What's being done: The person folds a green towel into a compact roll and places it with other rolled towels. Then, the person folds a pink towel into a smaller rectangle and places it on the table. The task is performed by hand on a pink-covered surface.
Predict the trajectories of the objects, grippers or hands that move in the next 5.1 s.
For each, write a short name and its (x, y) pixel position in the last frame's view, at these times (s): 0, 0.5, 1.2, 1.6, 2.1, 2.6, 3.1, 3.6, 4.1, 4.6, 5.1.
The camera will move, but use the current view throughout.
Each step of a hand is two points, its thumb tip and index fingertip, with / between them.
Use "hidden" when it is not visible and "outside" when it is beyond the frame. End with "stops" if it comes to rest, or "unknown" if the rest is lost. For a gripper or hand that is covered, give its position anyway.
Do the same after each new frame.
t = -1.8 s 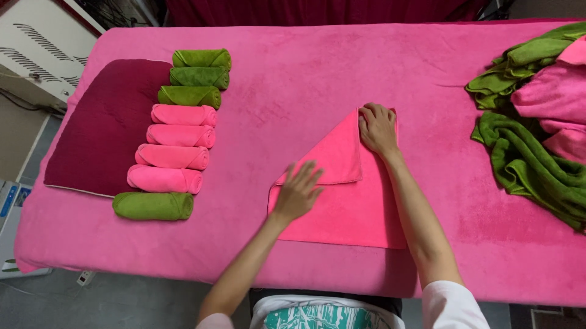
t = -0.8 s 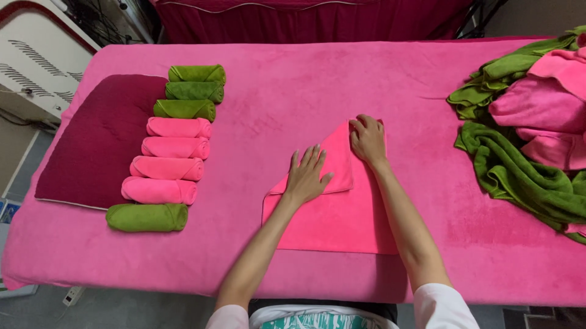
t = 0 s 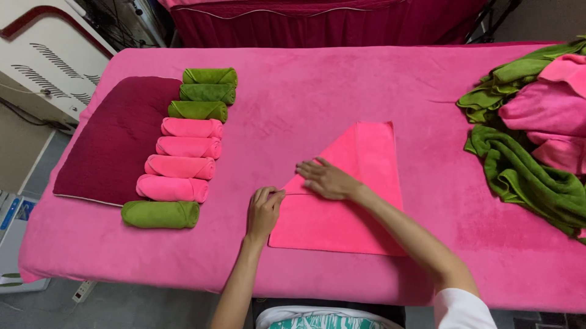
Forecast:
left hand: (284, 197)/(284, 193) (276, 199)/(278, 197) (360, 188)/(355, 166) (304, 200)/(306, 187) (288, 199)/(287, 189) (285, 200)/(286, 192) (361, 244)/(358, 231) (392, 265)/(399, 258) (390, 244)/(388, 229) (354, 194)/(348, 177) (402, 171)/(398, 153)
right hand: (305, 181)/(296, 167) (345, 140)/(343, 127) (360, 134)/(359, 123) (355, 133)/(357, 122) (329, 148)/(326, 135) (342, 143)/(337, 130) (368, 131)/(368, 118) (447, 217)/(439, 204) (418, 241)/(400, 219) (382, 238)/(380, 227) (396, 232)/(384, 219)

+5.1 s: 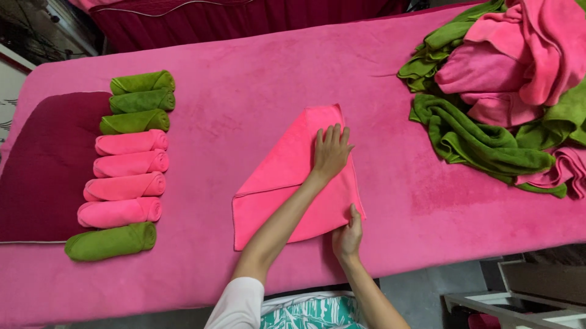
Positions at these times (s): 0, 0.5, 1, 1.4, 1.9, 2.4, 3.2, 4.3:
pink towel: (304, 183) (300, 183) (301, 184) (299, 183) (295, 185) (288, 186) stops
left hand: (352, 145)/(346, 128) (313, 195)/(310, 181) (321, 186)/(320, 171) (345, 139)/(349, 127) (323, 172)/(324, 160) (284, 233)/(273, 212) (277, 242)/(265, 216) (266, 167)/(265, 162)
right hand: (353, 205)/(341, 194) (352, 203)/(343, 187) (352, 202)/(344, 188) (347, 203)/(346, 186) (348, 197)/(357, 181) (329, 184)/(349, 168) (273, 161)/(294, 145) (318, 168)/(322, 150)

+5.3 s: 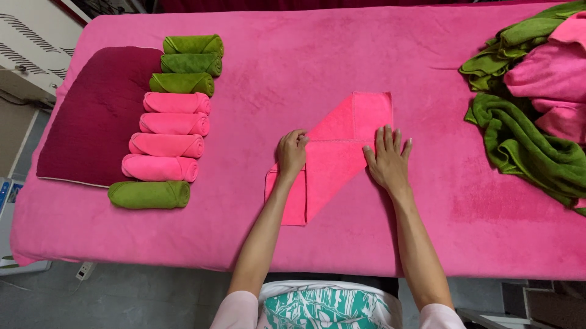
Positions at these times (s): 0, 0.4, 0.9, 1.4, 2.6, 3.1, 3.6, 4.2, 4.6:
left hand: (308, 138)/(306, 132) (307, 139)/(306, 132) (308, 140)/(306, 133) (308, 139)/(306, 133) (306, 138)/(306, 131) (308, 160)/(307, 152) (313, 225)/(315, 208) (308, 217)/(310, 208) (293, 207)/(296, 202)
right hand: (363, 145)/(378, 129) (324, 185)/(321, 164) (309, 231)/(304, 207) (364, 153)/(370, 136) (349, 174)/(348, 167) (348, 186)/(335, 162) (347, 189)/(334, 161) (358, 169)/(342, 155) (346, 165)/(339, 158)

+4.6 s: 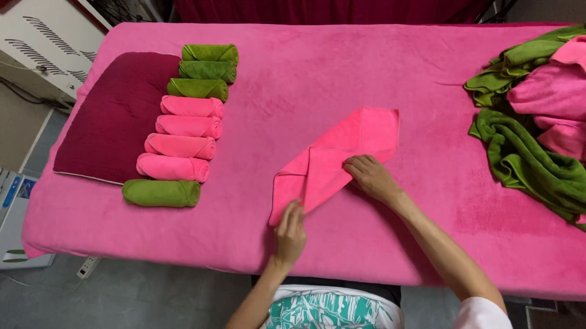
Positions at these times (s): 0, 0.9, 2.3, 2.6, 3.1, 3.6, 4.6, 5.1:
pink towel: (333, 162) (326, 173) (347, 174) (348, 177) (351, 171) (351, 170) (351, 174) (351, 176)
left hand: (298, 211)/(302, 207) (354, 104)/(356, 106) (345, 89)/(339, 80) (351, 89)/(347, 87) (320, 153)/(320, 125) (321, 156)/(317, 123) (341, 130)/(332, 114) (342, 108)/(340, 95)
right hand: (351, 174)/(344, 166) (344, 163)/(339, 165) (352, 141)/(359, 126) (351, 142)/(360, 127) (358, 125)/(364, 112) (351, 139)/(362, 124) (351, 123)/(360, 108) (346, 102)/(352, 89)

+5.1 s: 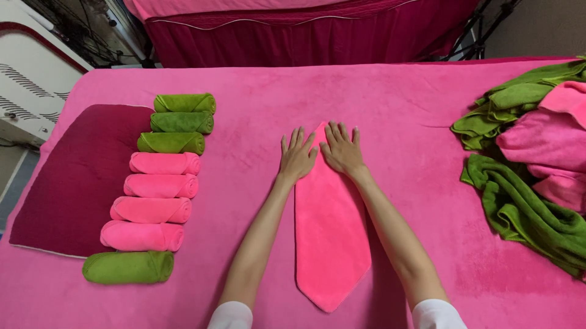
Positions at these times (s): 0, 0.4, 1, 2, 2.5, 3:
left hand: (316, 148)/(314, 133) (311, 139)/(309, 126) (318, 143)/(319, 128) (318, 143)/(319, 128) (319, 167)/(316, 153) (318, 199)/(317, 182)
right hand: (320, 141)/(326, 127) (322, 137)/(324, 120) (323, 139)/(324, 124) (320, 139)/(322, 125) (322, 166)/(326, 151) (322, 201)/(324, 183)

